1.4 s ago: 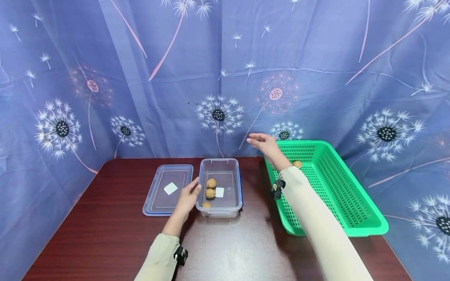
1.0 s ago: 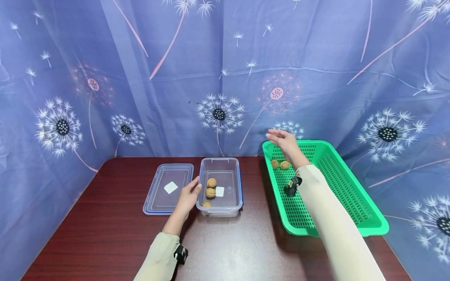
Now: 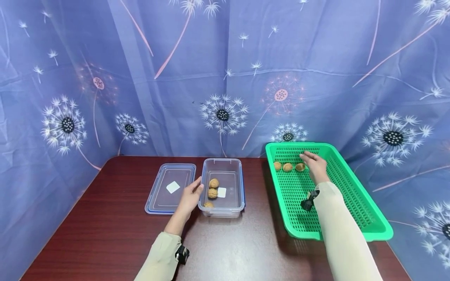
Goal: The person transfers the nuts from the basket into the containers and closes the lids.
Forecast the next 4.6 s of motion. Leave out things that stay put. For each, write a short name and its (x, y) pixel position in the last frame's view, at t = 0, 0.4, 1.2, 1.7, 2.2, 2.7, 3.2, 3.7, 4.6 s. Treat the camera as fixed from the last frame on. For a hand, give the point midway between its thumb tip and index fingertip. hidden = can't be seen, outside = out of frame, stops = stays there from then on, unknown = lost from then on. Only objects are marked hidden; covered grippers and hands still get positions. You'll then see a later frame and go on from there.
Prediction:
walnut: (300, 167) (300, 167) (296, 167) (297, 162) (295, 153) (291, 143) (280, 133) (264, 127) (231, 139)
right hand: (306, 153) (306, 160) (302, 166) (302, 162) (300, 152) (296, 142) (285, 132) (269, 127) (237, 138)

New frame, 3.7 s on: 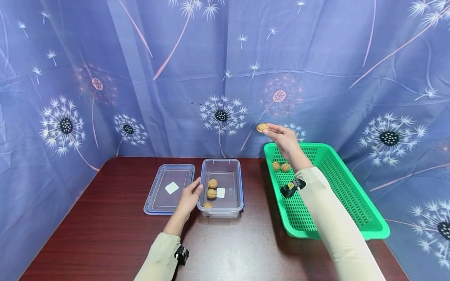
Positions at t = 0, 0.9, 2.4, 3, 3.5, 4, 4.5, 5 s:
walnut: (262, 127) (230, 139) (213, 171) (212, 174) (211, 176) (216, 172) stops
right hand: (268, 127) (236, 138) (217, 170) (216, 173) (217, 172) (217, 163) (221, 148) (235, 136)

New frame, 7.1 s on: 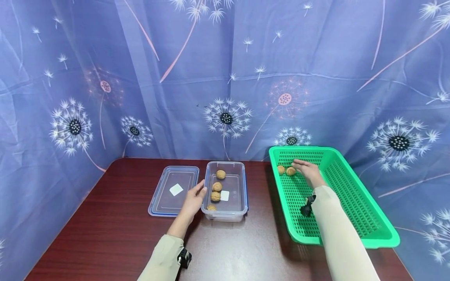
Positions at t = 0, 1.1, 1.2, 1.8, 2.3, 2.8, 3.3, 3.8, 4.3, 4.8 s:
walnut: (291, 171) (290, 171) (291, 170) (291, 160) (288, 151) (280, 139) (261, 133) (240, 147) (226, 167) (216, 186)
right hand: (296, 162) (295, 169) (295, 168) (296, 158) (293, 150) (285, 138) (266, 133) (247, 146) (230, 166) (221, 185)

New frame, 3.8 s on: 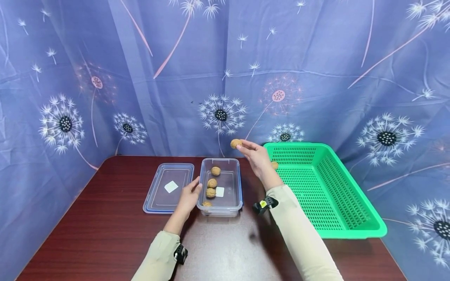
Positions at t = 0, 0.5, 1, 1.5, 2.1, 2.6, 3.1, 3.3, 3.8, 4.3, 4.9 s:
walnut: (236, 144) (221, 164) (212, 182) (209, 190) (214, 201) stops
right hand: (241, 143) (225, 163) (216, 182) (212, 189) (213, 183) (218, 159) (232, 139) (242, 132) (266, 125) (282, 134) (282, 152)

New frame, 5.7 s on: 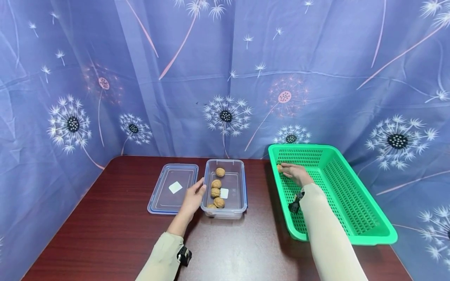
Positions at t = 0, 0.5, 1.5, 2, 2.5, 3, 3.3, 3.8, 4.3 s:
walnut: (280, 168) (280, 168) (284, 156) (281, 142) (268, 132) (252, 136) (242, 139) (231, 152) (221, 163)
right hand: (282, 167) (282, 167) (288, 154) (285, 142) (272, 131) (257, 135) (248, 138) (234, 150) (224, 162)

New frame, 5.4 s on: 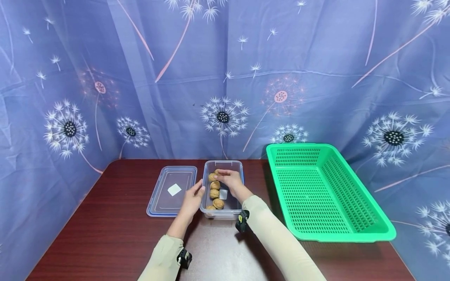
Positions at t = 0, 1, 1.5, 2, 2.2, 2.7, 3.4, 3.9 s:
clear plastic lid with blue rim: (174, 190) (174, 190) (174, 190) (174, 190) (174, 190) (173, 190) (171, 182) (179, 172)
left hand: (205, 183) (198, 179) (175, 173) (159, 178) (157, 182) (158, 186) (153, 182) (159, 173)
right hand: (218, 173) (212, 166) (193, 172) (184, 186) (187, 192) (186, 197) (183, 189) (196, 180)

